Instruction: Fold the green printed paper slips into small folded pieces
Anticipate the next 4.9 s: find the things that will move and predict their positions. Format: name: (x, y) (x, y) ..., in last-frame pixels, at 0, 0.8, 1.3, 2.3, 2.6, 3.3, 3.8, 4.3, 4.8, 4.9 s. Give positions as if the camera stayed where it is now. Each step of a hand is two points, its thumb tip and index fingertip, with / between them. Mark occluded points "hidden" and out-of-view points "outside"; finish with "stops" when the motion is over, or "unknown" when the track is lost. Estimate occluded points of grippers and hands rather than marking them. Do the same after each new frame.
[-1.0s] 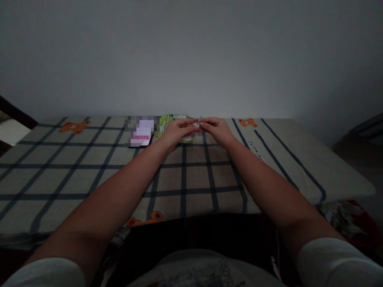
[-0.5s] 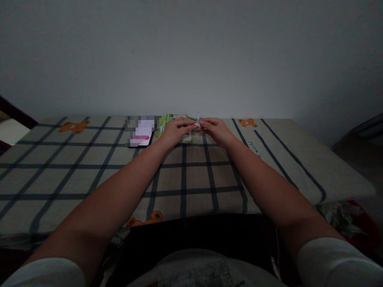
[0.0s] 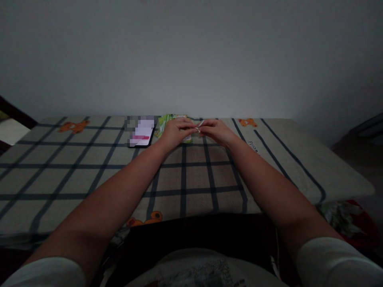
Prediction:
left hand: (198, 131)/(199, 129) (198, 127)/(197, 126) (196, 125)/(196, 123) (194, 122)/(195, 126) (195, 123)/(192, 123) (196, 125)/(196, 124) (193, 127)/(194, 120) (194, 132)/(199, 127) (197, 128)/(198, 129) (196, 128)/(197, 129)

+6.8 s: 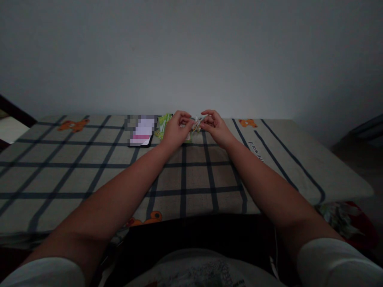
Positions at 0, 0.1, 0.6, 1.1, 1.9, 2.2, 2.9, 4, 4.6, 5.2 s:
left hand: (192, 123)/(190, 117) (192, 122)/(192, 120) (194, 126)/(198, 124) (195, 123)/(193, 117) (199, 129)/(193, 126) (196, 129)/(193, 125) (195, 127)/(191, 123) (196, 129)/(194, 131) (195, 129)/(194, 132) (197, 132)/(197, 130)
right hand: (198, 124)/(201, 116) (199, 124)/(202, 115) (199, 123)/(200, 122) (199, 126)/(200, 126) (197, 128)/(198, 125) (199, 128)/(198, 124) (199, 123)/(200, 126) (197, 127)/(198, 129) stops

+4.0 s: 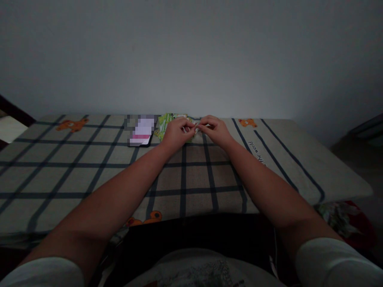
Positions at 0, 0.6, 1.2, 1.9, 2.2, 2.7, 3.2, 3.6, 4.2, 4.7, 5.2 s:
small folded paper crane: (196, 128) (197, 128) (197, 129) (198, 128) (198, 126) (197, 125) (197, 124) (197, 125) (197, 125) (194, 120) (198, 124)
left hand: (196, 129)/(194, 131) (194, 129)/(194, 132) (197, 131)/(197, 130) (197, 130)/(196, 130) (196, 126)/(195, 127) (197, 124)/(195, 125) (199, 124)/(195, 125) (197, 126)/(195, 126) (197, 125)/(195, 122) (195, 121)/(192, 128) (197, 126)/(195, 131)
right hand: (197, 127)/(198, 129) (198, 128)/(196, 128) (199, 129)/(197, 128) (201, 128)/(199, 130) (200, 126)/(199, 128) (198, 126)/(198, 127) (198, 126)/(199, 128) (198, 126)/(198, 128) (200, 126)/(200, 127) (201, 126)/(202, 127) (200, 123)/(197, 119)

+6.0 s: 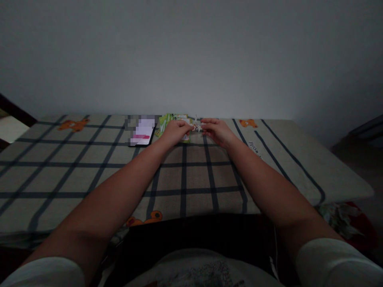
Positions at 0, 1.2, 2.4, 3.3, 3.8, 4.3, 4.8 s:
small folded paper crane: (197, 125) (198, 121) (197, 120) (201, 116) (219, 115) (228, 119) (225, 122)
left hand: (194, 128)/(190, 133) (190, 121)/(189, 122) (188, 122)/(191, 121) (187, 121)/(190, 120) (205, 115)/(204, 120) (216, 121)/(213, 123) (211, 132)/(208, 134)
right hand: (201, 126)/(201, 121) (200, 121)/(202, 122) (205, 122)/(204, 120) (209, 118)/(210, 119) (225, 116)/(224, 122) (231, 121)/(230, 125) (235, 116)/(231, 117)

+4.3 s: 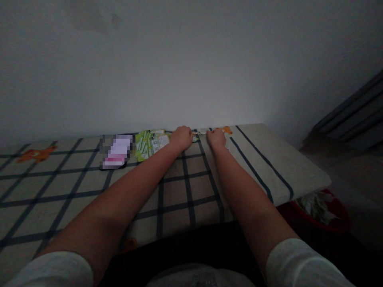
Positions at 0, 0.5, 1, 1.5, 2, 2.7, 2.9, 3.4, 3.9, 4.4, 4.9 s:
green printed paper slip: (158, 144) (158, 144) (158, 144) (152, 153) (155, 143) (148, 138) (150, 142) (155, 140) (155, 140) (142, 144) (141, 143)
stack of green printed paper slips: (148, 144) (148, 144) (148, 144) (148, 144) (148, 144) (148, 144) (148, 144) (151, 147) (148, 143) (131, 148) (131, 148)
left hand: (193, 133)/(191, 135) (189, 144)/(187, 147) (172, 138)/(173, 138) (159, 142)/(161, 143) (151, 136)/(152, 138) (162, 144)/(163, 137) (166, 145)/(164, 138) (166, 147)/(162, 143) (162, 149)/(161, 143) (146, 130)/(158, 130) (152, 136)/(157, 134)
right hand: (208, 132)/(209, 135) (210, 127)/(208, 127) (183, 131)/(179, 131) (164, 162)/(163, 156) (173, 143)/(169, 141) (169, 142)/(170, 141) (169, 144)/(170, 143) (175, 136)/(177, 137) (176, 134)/(179, 134) (172, 145)/(170, 146) (165, 152)/(166, 151)

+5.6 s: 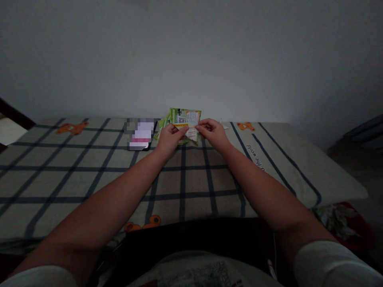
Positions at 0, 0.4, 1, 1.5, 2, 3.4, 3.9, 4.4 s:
left hand: (189, 127)/(184, 127) (189, 128)/(185, 126) (189, 129)/(184, 126) (185, 123)/(184, 126) (182, 120)/(182, 125) (189, 126)/(187, 131) (186, 123)/(183, 131) (190, 128)/(187, 133)

